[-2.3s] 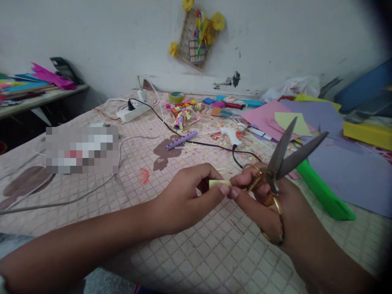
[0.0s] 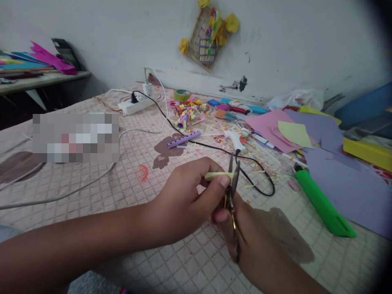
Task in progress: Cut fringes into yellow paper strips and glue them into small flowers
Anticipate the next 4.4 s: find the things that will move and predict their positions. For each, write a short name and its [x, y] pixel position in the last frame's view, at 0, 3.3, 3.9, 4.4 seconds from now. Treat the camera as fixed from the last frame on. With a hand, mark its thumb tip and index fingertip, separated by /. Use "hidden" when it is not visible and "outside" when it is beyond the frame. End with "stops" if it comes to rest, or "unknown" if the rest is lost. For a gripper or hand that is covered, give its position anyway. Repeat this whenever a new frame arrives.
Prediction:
gold-handled scissors: [232, 193] [259, 180] [288, 184] [284, 189]
small pale yellow paper piece: [219, 176] [218, 201] [236, 183] [233, 186]
left hand: [228, 178]/[222, 190] [224, 190]/[235, 193] [228, 188]/[224, 190] [224, 189]/[221, 192]
right hand: [211, 211]/[211, 207] [219, 194]/[236, 190] [240, 179]/[255, 185] [233, 188]/[254, 185]

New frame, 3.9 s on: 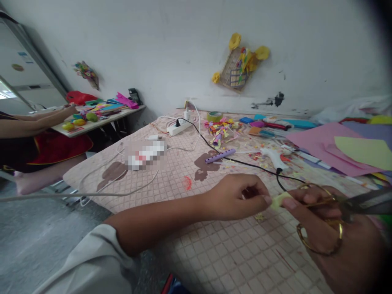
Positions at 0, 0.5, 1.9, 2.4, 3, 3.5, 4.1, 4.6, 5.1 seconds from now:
gold-handled scissors: [344, 208] [337, 212] [329, 192] [340, 198] [365, 216] [369, 213] [362, 191] [356, 187] [364, 186]
small pale yellow paper piece: [279, 200] [276, 202] hidden [290, 216] [290, 219] [295, 219] [299, 207] [298, 201] [304, 200]
left hand: [271, 202]/[266, 204] [267, 204]/[264, 206] [279, 246]/[299, 236] [280, 246]/[296, 239] [281, 246]/[296, 249] [278, 239]/[295, 243] [254, 206]/[256, 198] [259, 212]/[254, 213] [242, 189]/[255, 191]
right hand: [283, 197]/[301, 205] [276, 204]/[301, 205] [293, 199]/[302, 209] [286, 203]/[301, 207] [293, 209]/[318, 216] [295, 210]/[318, 213] [302, 194]/[321, 202] [302, 190]/[317, 199] [310, 188]/[327, 196]

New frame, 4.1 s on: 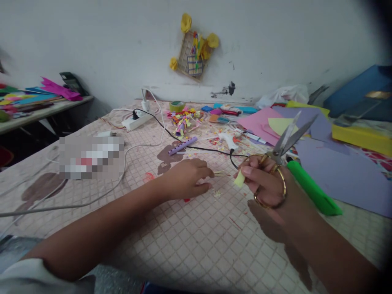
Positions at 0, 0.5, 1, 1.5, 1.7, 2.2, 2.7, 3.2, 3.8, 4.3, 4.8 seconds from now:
gold-handled scissors: [275, 157] [272, 154] [277, 152] [274, 155] [264, 158] [237, 172] [228, 175] [248, 161] [268, 153] [282, 150] [263, 161]
small pale yellow paper piece: [239, 179] [239, 175] [243, 172] [242, 174] [237, 178] [240, 186] [242, 192] [245, 198] [247, 201] [236, 151] [233, 164]
thin yellow paper sliver: [220, 173] [220, 173] [220, 173] [217, 167] [215, 165] [212, 159] [210, 164] hidden hidden hidden hidden
left hand: [211, 187]/[214, 179] [217, 190]/[214, 193] [202, 174]/[214, 173] [211, 179]/[210, 181] [208, 175]/[209, 178] [208, 159]/[206, 168] [215, 163]/[208, 174] [206, 177]/[215, 178] [246, 198]/[251, 200] [235, 157]/[230, 158] [234, 166]/[227, 167]
right hand: [241, 168]/[253, 171] [241, 165]/[251, 170] [246, 162]/[257, 165] [244, 163]/[255, 167] [245, 169]/[250, 173] [225, 181]/[235, 178] [218, 182]/[232, 186] [233, 168]/[249, 176] [253, 154]/[267, 164] [248, 161]/[263, 161] [236, 169]/[250, 165]

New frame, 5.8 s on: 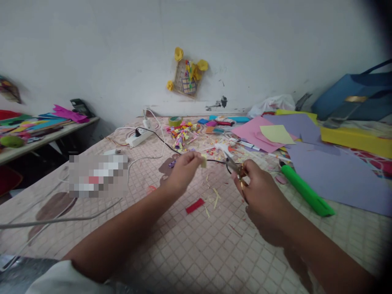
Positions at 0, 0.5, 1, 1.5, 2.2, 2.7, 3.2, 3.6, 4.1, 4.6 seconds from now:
gold-handled scissors: [239, 171] [254, 165] [242, 173] [244, 174] [244, 170] [244, 171] [244, 172] [247, 170] [241, 171] [234, 177]
small pale yellow paper piece: [203, 162] [205, 161] [221, 175] [223, 177] [225, 178] [226, 178] [226, 179] [227, 178] [219, 186] [217, 189]
purple strip with dark dots: [173, 163] [173, 163] [173, 163] [186, 154] [186, 150] [184, 143] [166, 134] [160, 131] [205, 155] [215, 163]
left hand: [202, 158]/[201, 163] [206, 159]/[202, 161] [222, 173]/[219, 177] [185, 160]/[183, 158] [185, 160]/[184, 158] [184, 149]/[185, 152] [173, 142]/[175, 143] [168, 139]/[169, 138] [206, 164]/[206, 163] [218, 173]/[219, 172]
right hand: [237, 177]/[240, 178] [234, 169]/[244, 170] [223, 176]/[232, 175] [227, 177]/[234, 175] [229, 176]/[236, 177] [230, 177]/[236, 177] [230, 178]/[235, 177] [230, 175]/[236, 175] [221, 182]/[230, 182] [219, 187]/[228, 185]

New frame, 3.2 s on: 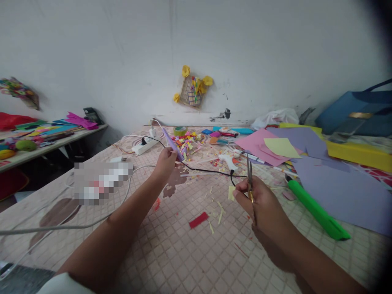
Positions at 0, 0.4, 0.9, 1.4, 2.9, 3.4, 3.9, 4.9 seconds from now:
gold-handled scissors: [251, 186] [253, 185] [247, 185] [240, 190] [371, 158] [374, 155] [368, 158] [262, 191]
small pale yellow paper piece: [232, 193] [233, 192] [225, 200] [222, 203] [328, 154] [326, 154] [320, 155] [233, 202]
purple strip with dark dots: [172, 145] [167, 141] [210, 167] [221, 176] [241, 185] stops
small pink paper cutout: [288, 195] [288, 195] [288, 195] [288, 195] hidden hidden [280, 178] [223, 188]
left hand: [179, 152]/[180, 153] [173, 149]/[175, 148] [211, 176]/[211, 175] [224, 186]/[224, 185] [299, 199]/[287, 193] [292, 194]/[287, 187] [278, 179]/[275, 171] [233, 194]/[223, 187]
right hand: [235, 191]/[241, 190] [236, 188]/[242, 189] [227, 196]/[236, 195] [224, 201]/[233, 198] [338, 157]/[356, 159] [330, 156]/[350, 158] [322, 155]/[343, 157] [235, 199]/[245, 197]

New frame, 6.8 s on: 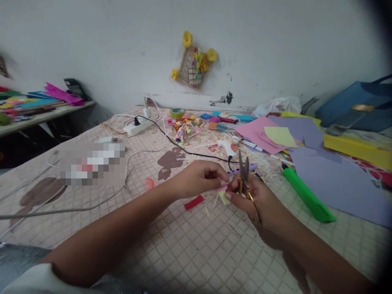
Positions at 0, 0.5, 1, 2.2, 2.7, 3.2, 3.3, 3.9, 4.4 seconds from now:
gold-handled scissors: [244, 183] [245, 181] [245, 178] [245, 177] [246, 178] [251, 175] [252, 176] [253, 173] [246, 177]
small pale yellow paper piece: [224, 198] [224, 196] [227, 194] [227, 192] [228, 191] [231, 188] [232, 188] [233, 186] [229, 192]
left hand: [226, 185]/[227, 185] [225, 180]/[229, 183] [227, 187]/[231, 188] [224, 183]/[222, 178] [223, 180]/[219, 178] [222, 183]/[219, 179] [222, 183]/[219, 178] [225, 183]/[221, 180] [226, 186]/[225, 183]
right hand: [227, 194]/[233, 191] [227, 191]/[233, 190] [228, 186]/[234, 187] [230, 185]/[236, 188] [230, 185]/[237, 189] [237, 184]/[241, 187] [237, 183]/[242, 185] [243, 189]/[246, 186] [232, 185]/[238, 188]

